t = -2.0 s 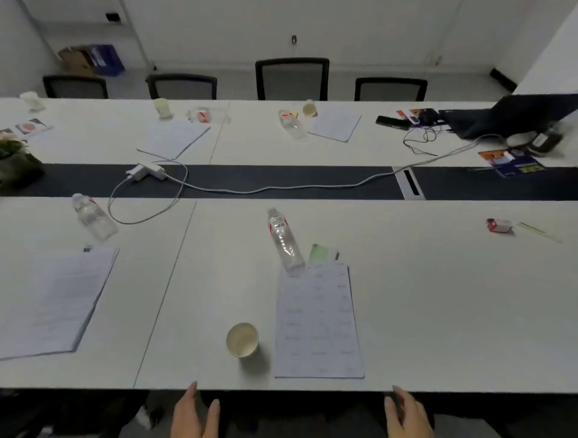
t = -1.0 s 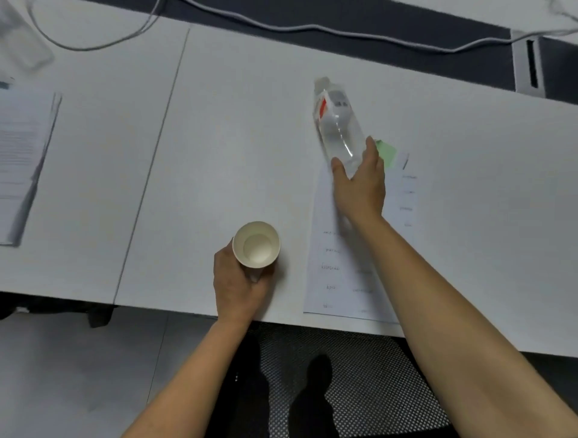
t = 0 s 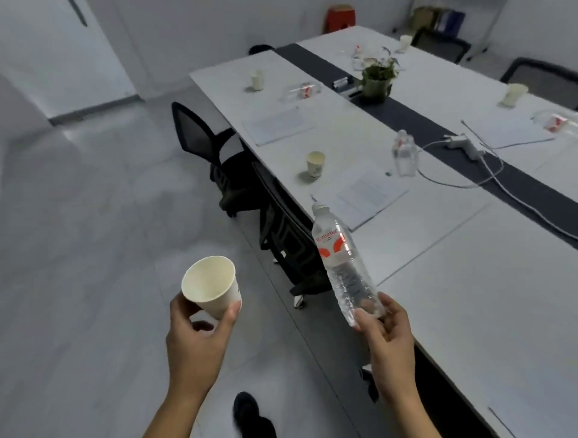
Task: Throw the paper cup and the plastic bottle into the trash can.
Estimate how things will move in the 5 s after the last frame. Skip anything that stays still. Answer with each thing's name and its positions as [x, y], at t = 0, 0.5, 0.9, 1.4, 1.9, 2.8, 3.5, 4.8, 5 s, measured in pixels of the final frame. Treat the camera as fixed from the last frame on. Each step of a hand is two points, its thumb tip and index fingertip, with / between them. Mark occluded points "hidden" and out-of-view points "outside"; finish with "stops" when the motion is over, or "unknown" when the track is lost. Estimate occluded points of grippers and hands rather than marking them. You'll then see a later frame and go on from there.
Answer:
white paper cup: [212, 286] [34, 178] [48, 86] [39, 24] outside outside outside [259, 39] [258, 25]
clear plastic bottle with red label: [345, 264] [124, 144] [108, 76] [93, 27] outside outside outside [262, 33] [261, 24]
left hand: [237, 305]/[201, 287] [70, 195]/[47, 196] [67, 106]/[53, 106] [58, 43]/[47, 45] outside/[118, 3] outside outside [258, 50]/[254, 52] [254, 37]/[254, 41]
right hand: [352, 312]/[373, 294] [154, 178]/[187, 179] [132, 108]/[149, 107] [116, 54]/[127, 53] [154, 15]/[166, 19] outside outside [262, 46]/[268, 50] [265, 39]/[267, 43]

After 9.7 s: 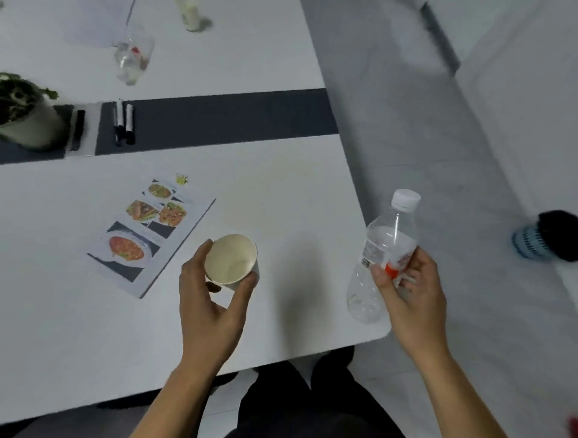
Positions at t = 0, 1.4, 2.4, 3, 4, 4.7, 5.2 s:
white paper cup: [232, 261] outside outside outside hidden hidden hidden
clear plastic bottle with red label: [384, 257] outside outside [566, 241] stops
left hand: [254, 280]/[215, 240] outside outside outside/[572, 214] outside outside outside
right hand: [374, 269]/[400, 243] outside outside outside outside outside outside

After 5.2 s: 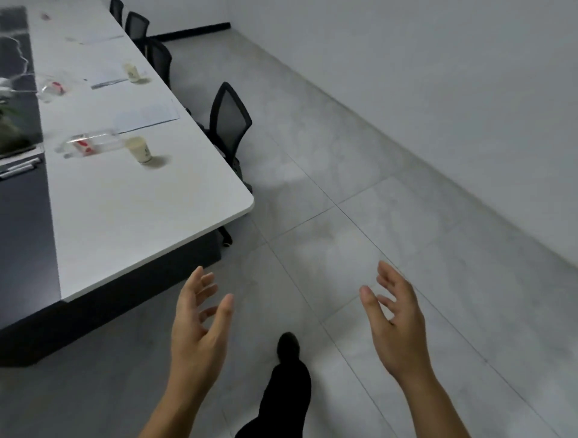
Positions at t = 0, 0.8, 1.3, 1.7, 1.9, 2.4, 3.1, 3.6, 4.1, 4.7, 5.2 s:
white paper cup: [139, 149] [139, 149] [139, 149] [139, 149] [139, 149] [128, 140] [233, 97] [324, 202] outside hidden hidden
clear plastic bottle with red label: [92, 144] [92, 144] [92, 144] [92, 144] [92, 144] [118, 127] [192, 98] [197, 180] [119, 433] hidden hidden
left hand: [227, 298]/[203, 264] [242, 108]/[225, 100] [194, 98]/[174, 96] [143, 123]/[115, 134] [147, 134]/[113, 145] [132, 129]/[110, 139] [229, 86]/[225, 94] [310, 176]/[332, 210] outside unknown
right hand: [366, 289]/[380, 262] [294, 92]/[294, 86] [218, 76]/[211, 70] [134, 102]/[125, 96] [106, 126]/[99, 113] [130, 119]/[130, 121] [225, 89]/[198, 93] [245, 166]/[210, 176] [195, 378]/[139, 413] unknown

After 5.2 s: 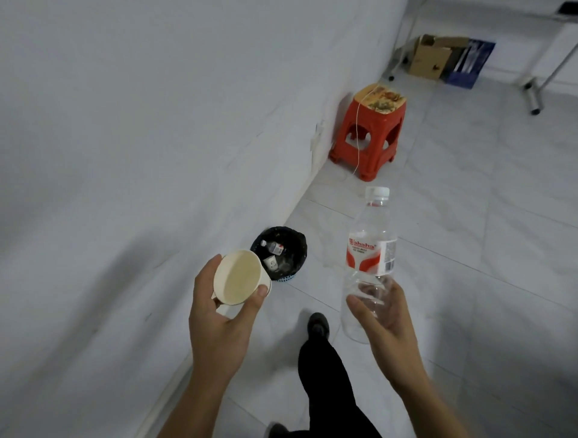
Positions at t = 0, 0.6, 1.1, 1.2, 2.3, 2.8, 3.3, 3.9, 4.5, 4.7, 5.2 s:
white paper cup: [241, 278] [269, 219] [265, 263] [271, 264] [270, 190] hidden hidden hidden hidden hidden hidden
clear plastic bottle with red label: [370, 265] [316, 210] [293, 257] [292, 257] [283, 187] hidden hidden hidden hidden hidden hidden
left hand: [263, 293]/[224, 256] [281, 215]/[263, 203] [276, 259]/[262, 257] [279, 263]/[263, 258] [290, 148]/[295, 132] outside unknown
right hand: [351, 298]/[370, 273] [310, 210]/[324, 208] [287, 251]/[300, 255] [288, 250]/[302, 253] [378, 230]/[408, 234] outside unknown

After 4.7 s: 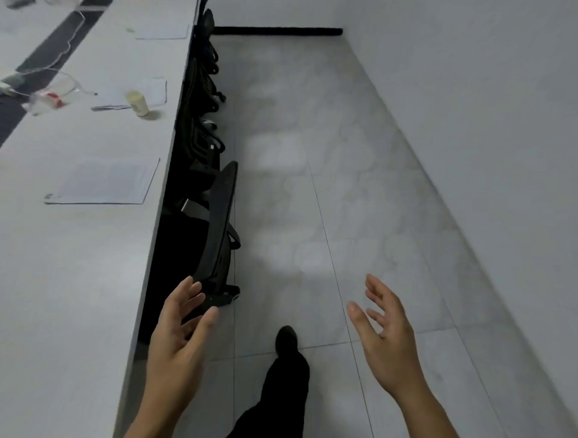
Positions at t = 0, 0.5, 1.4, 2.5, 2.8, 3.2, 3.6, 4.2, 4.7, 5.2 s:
white paper cup: [137, 103] [137, 103] [137, 103] [137, 103] [126, 92] [116, 55] [163, 22] [307, 30] [350, 79] [365, 192]
clear plastic bottle with red label: [52, 98] [52, 98] [52, 98] [55, 103] [55, 85] [97, 42] [127, 36] [235, 68] [267, 117] [226, 257]
left hand: [212, 312]/[194, 276] [271, 99]/[261, 81] [171, 44]/[151, 34] [136, 94]/[121, 100] [122, 81]/[110, 91] [115, 47]/[96, 53] [158, 9]/[156, 16] [291, 15]/[315, 23] [335, 65]/[361, 69] [336, 169]/[386, 179]
right hand: [353, 306]/[366, 275] [348, 118]/[355, 108] [206, 34]/[201, 22] [79, 88]/[63, 85] [73, 70]/[69, 67] [116, 25]/[105, 22] [151, 12]/[135, 12] [248, 38]/[237, 46] [286, 81]/[272, 91] [257, 187]/[232, 213]

